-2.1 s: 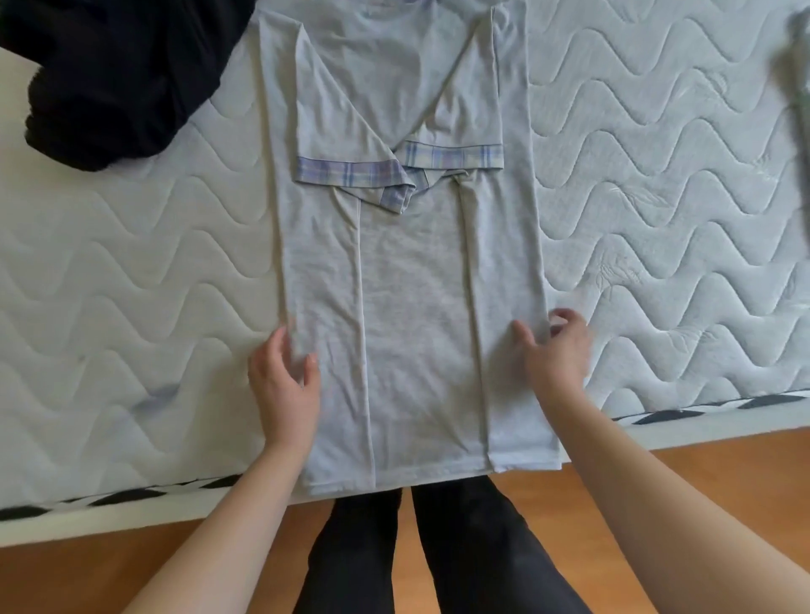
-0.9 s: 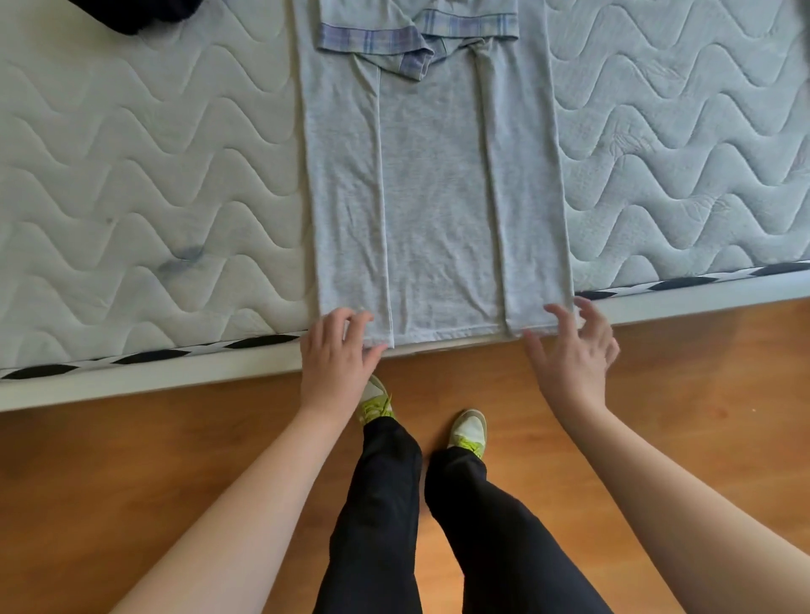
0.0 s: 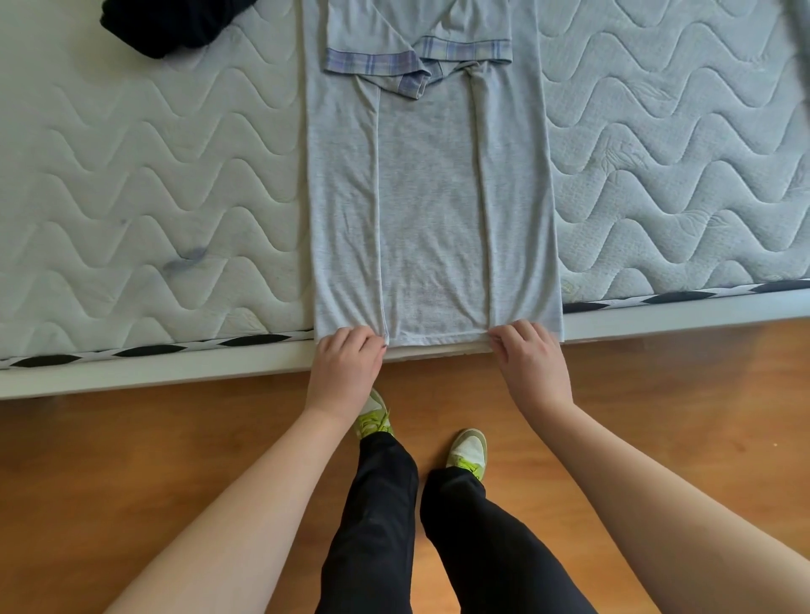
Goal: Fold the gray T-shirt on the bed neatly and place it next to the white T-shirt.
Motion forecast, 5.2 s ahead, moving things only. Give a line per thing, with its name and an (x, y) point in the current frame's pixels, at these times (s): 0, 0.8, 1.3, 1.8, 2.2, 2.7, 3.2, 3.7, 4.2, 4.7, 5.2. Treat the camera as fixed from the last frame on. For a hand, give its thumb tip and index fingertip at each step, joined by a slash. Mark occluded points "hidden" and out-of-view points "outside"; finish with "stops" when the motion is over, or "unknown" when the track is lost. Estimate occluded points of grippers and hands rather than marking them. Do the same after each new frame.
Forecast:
gray T-shirt with plaid collar: (430, 158) (429, 162) (430, 168) (428, 175) (428, 174) (428, 177) (425, 178) (443, 219) (484, 301) (438, 148) (432, 68)
left hand: (379, 345)/(376, 347) (317, 309)/(336, 308) (337, 339)/(335, 340) (366, 343)/(357, 346) (371, 347)/(343, 323) (358, 371)/(360, 336) (352, 346)/(353, 344) (339, 438)/(347, 427) (323, 546)/(332, 512) (291, 310)/(326, 296) (300, 44)/(322, 60)
right hand: (494, 339)/(499, 340) (524, 315)/(527, 311) (509, 335)/(517, 341) (502, 337)/(516, 348) (519, 354)/(509, 335) (518, 357)/(507, 326) (512, 339)/(519, 337) (615, 415)/(584, 400) (763, 554)/(701, 524) (682, 315)/(659, 304) outside/(568, 30)

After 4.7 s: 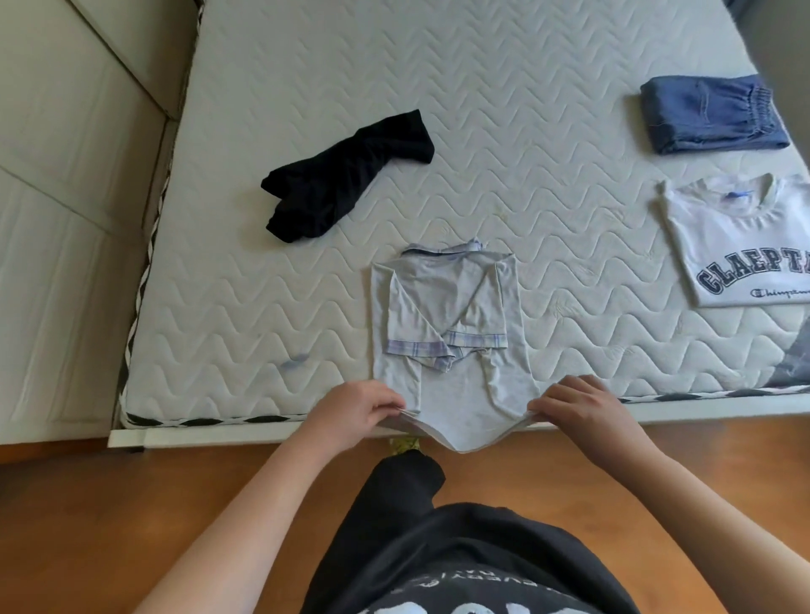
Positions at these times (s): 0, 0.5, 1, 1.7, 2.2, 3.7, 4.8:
gray T-shirt with plaid collar: (451, 344) (449, 281) (446, 293) (446, 301) (447, 306) (442, 249) (439, 251)
left hand: (393, 407)/(405, 401) (390, 279)/(399, 283) (393, 248)/(399, 251) (402, 249)/(403, 250) (412, 263)/(404, 258) (396, 309)/(401, 301) (434, 300)/(437, 298)
right hand: (545, 417)/(535, 412) (516, 273)/(509, 284) (483, 243)/(483, 250) (473, 248)/(482, 239) (469, 255)/(481, 250) (494, 313)/(487, 299) (477, 272)/(481, 276)

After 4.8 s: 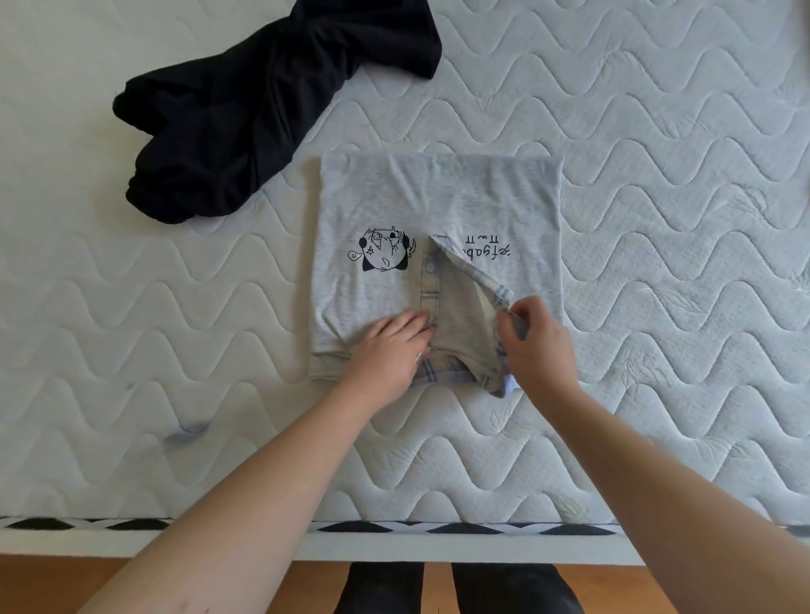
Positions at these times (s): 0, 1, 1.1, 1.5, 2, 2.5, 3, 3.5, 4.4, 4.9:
left hand: (422, 348)/(428, 335) (403, 296)/(387, 314) (412, 296)/(398, 304) (385, 329)/(369, 320) (379, 368)/(357, 351) (363, 364)/(346, 336) (370, 364)/(360, 325) (476, 426)/(478, 375) (465, 386)/(473, 354) (490, 376)/(489, 372)
right hand: (504, 310)/(509, 316) (479, 308)/(481, 304) (471, 311)/(484, 302) (516, 330)/(521, 328) (492, 372)/(509, 364) (508, 369)/(524, 377) (507, 367)/(520, 340) (522, 350)/(520, 348) (521, 345)/(522, 338) (524, 352)/(525, 331)

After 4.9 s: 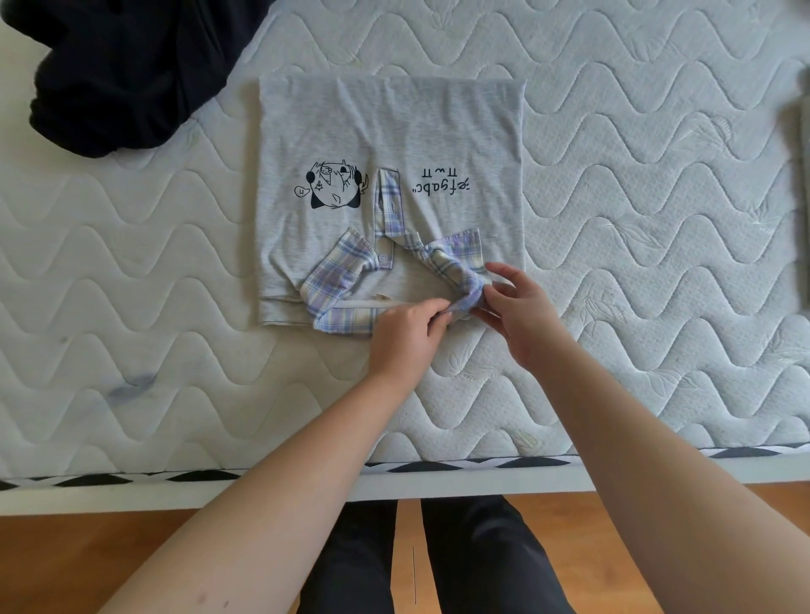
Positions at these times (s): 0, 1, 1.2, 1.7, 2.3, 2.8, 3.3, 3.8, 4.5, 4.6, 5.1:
gray T-shirt with plaid collar: (390, 201) (391, 206) (392, 205) (392, 205) (392, 205) (410, 222) (478, 247) (525, 238) (537, 250) (540, 252) (533, 257)
left hand: (447, 315)/(446, 312) (358, 294)/(365, 272) (357, 287)/(365, 270) (362, 300)/(365, 274) (283, 277)/(273, 284) (330, 314)/(322, 318) (468, 363)/(458, 362) (525, 361)/(508, 390) (609, 294)/(609, 295) (622, 283)/(622, 281) (628, 266)/(634, 232)
right hand: (483, 290)/(483, 268) (421, 304)/(415, 294) (415, 288)/(408, 261) (407, 291)/(398, 267) (497, 284)/(507, 299) (529, 289)/(537, 297) (627, 264)/(630, 263) (646, 296)/(652, 298) (506, 373)/(505, 391) (508, 382)/(508, 388) (509, 382)/(513, 371)

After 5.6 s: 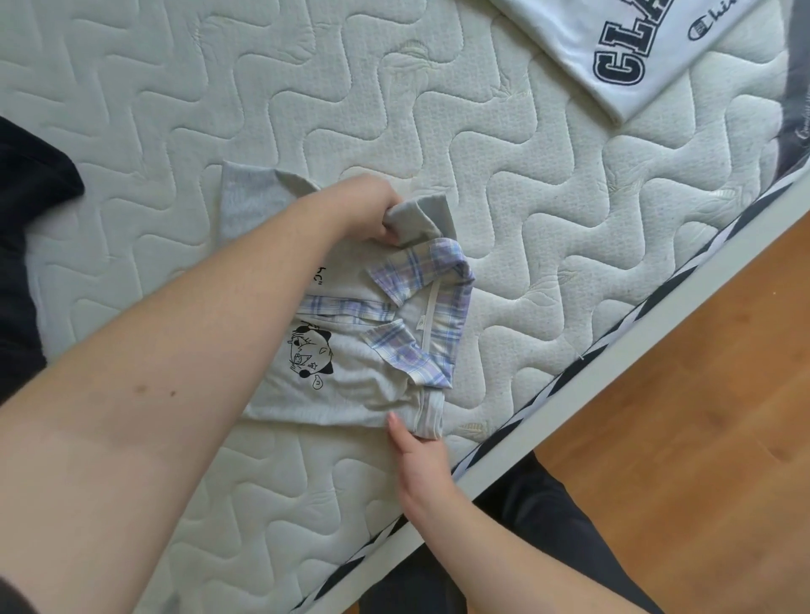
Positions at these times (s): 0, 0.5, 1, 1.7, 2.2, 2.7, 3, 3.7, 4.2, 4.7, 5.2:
gray T-shirt with plaid collar: (342, 304) (374, 317) (392, 531) hidden hidden hidden hidden hidden hidden outside outside
left hand: (397, 238)/(388, 235) (345, 256)/(329, 266) outside unknown
right hand: (380, 404)/(391, 405) (463, 365)/(454, 355) outside unknown

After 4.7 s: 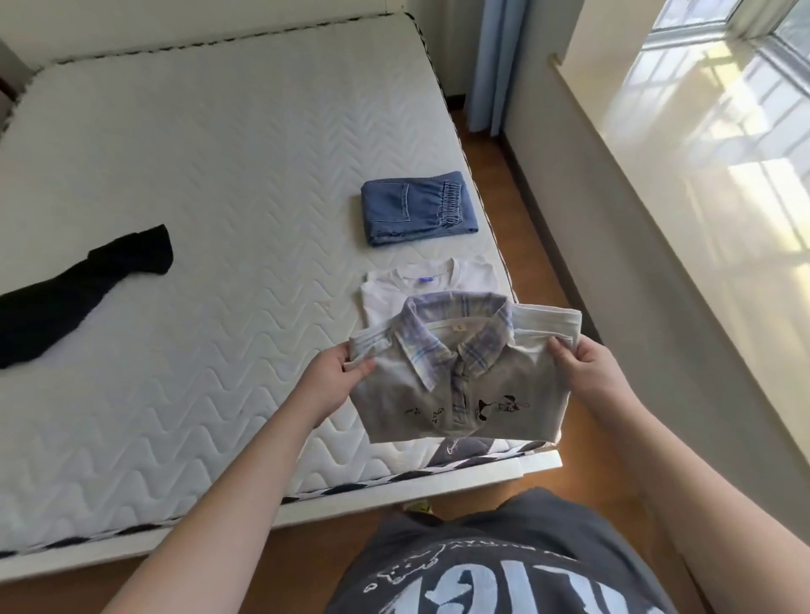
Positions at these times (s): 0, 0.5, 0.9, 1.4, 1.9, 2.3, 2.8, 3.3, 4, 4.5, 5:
gray T-shirt with plaid collar: (461, 371) (477, 327) (467, 329) (447, 315) (439, 312) (439, 321) (440, 321) (440, 325) (439, 319) stops
left hand: (374, 361)/(379, 352) (405, 327)/(407, 320) (395, 314)/(395, 311) (387, 280)/(387, 282) (376, 272)/(376, 271) (374, 282)/(373, 281) (372, 274)/(371, 272) (371, 278)/(371, 282) (378, 280)/(361, 285) (395, 367)/(392, 364) (382, 378)/(381, 382)
right hand: (549, 340)/(540, 348) (555, 296)/(550, 304) (531, 285)/(527, 288) (497, 265)/(499, 272) (482, 252)/(479, 254) (471, 266)/(484, 269) (476, 260)/(479, 254) (481, 257)/(483, 263) (481, 272)/(499, 262) (490, 341)/(498, 343) (505, 347)/(514, 350)

